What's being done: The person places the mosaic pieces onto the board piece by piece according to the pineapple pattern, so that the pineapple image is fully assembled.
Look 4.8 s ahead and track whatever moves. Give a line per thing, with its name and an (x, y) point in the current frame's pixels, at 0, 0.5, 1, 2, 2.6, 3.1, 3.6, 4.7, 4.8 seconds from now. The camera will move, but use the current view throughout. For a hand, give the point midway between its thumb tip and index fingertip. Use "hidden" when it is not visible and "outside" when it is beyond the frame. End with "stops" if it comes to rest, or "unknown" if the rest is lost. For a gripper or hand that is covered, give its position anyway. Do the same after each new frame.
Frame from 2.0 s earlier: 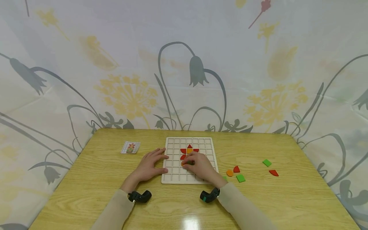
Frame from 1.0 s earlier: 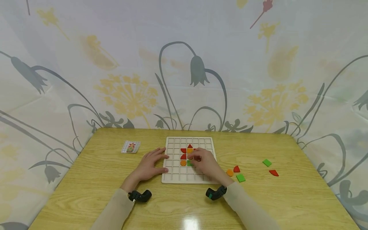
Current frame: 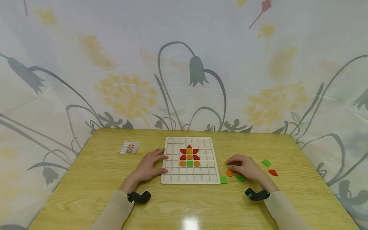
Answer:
orange round mosaic piece: (229, 173) (229, 173) (230, 172) (215, 163) (191, 171) stops
right hand: (228, 164) (229, 170) (230, 171) (215, 163) (192, 172) (191, 173) (194, 169) (240, 169) (240, 171)

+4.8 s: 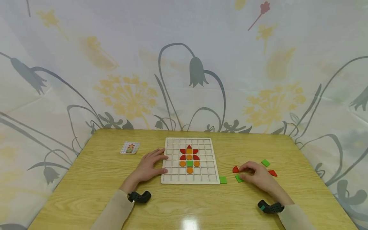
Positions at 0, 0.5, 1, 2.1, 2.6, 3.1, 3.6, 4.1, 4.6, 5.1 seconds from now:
green square mosaic piece: (239, 179) (241, 179) (240, 172) (199, 170) stops
right hand: (239, 172) (240, 177) (240, 170) (201, 170) (199, 171) (199, 172) (206, 168) (219, 173) (224, 177) (224, 180)

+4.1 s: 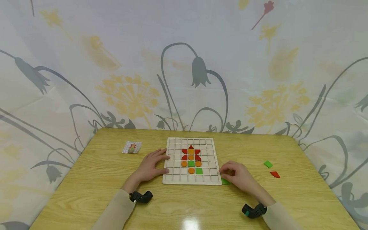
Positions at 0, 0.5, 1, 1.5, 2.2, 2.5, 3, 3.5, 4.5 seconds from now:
green square mosaic piece: (225, 181) (225, 181) (224, 181) (226, 181) (217, 176) (206, 175) (190, 172) (184, 171) (184, 171)
right hand: (221, 173) (226, 178) (226, 181) (226, 180) (218, 176) (208, 175) (191, 172) (186, 172) (188, 169)

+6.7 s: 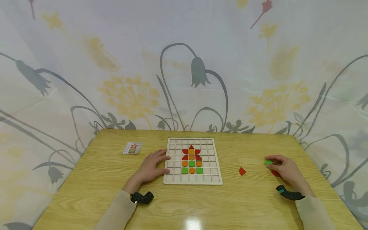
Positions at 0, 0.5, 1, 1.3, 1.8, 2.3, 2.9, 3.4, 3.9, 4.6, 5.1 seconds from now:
green square mosaic piece: (269, 163) (271, 162) (266, 160) (253, 159) (224, 168) (199, 177) (192, 178) stops
right hand: (266, 161) (268, 161) (264, 159) (254, 159) (226, 168) (201, 177) (195, 180) (194, 180) (200, 175) (236, 164) (241, 167)

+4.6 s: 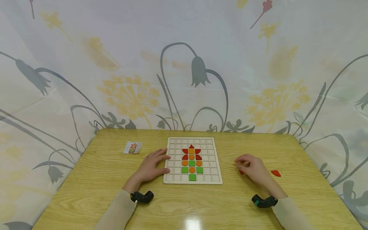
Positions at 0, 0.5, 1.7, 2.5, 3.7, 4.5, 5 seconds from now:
red quarter-circle mosaic piece: (241, 172) (242, 170) (239, 167) (219, 172) (202, 176) stops
right hand: (236, 163) (241, 166) (239, 165) (217, 170) (203, 174) (201, 175) (213, 169)

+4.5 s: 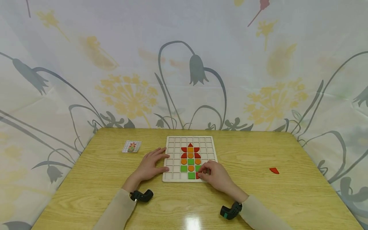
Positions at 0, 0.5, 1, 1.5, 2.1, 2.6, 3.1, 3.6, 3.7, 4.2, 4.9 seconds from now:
red quarter-circle mosaic piece: (274, 171) (274, 171) (274, 171) (274, 171) (272, 169) (272, 167) (261, 166) (239, 166) (235, 166) (216, 169) (193, 172)
right hand: (200, 173) (211, 167) (251, 161) (271, 161) (270, 166) (268, 166) (258, 165) (240, 164) (236, 164) (217, 168) (193, 174)

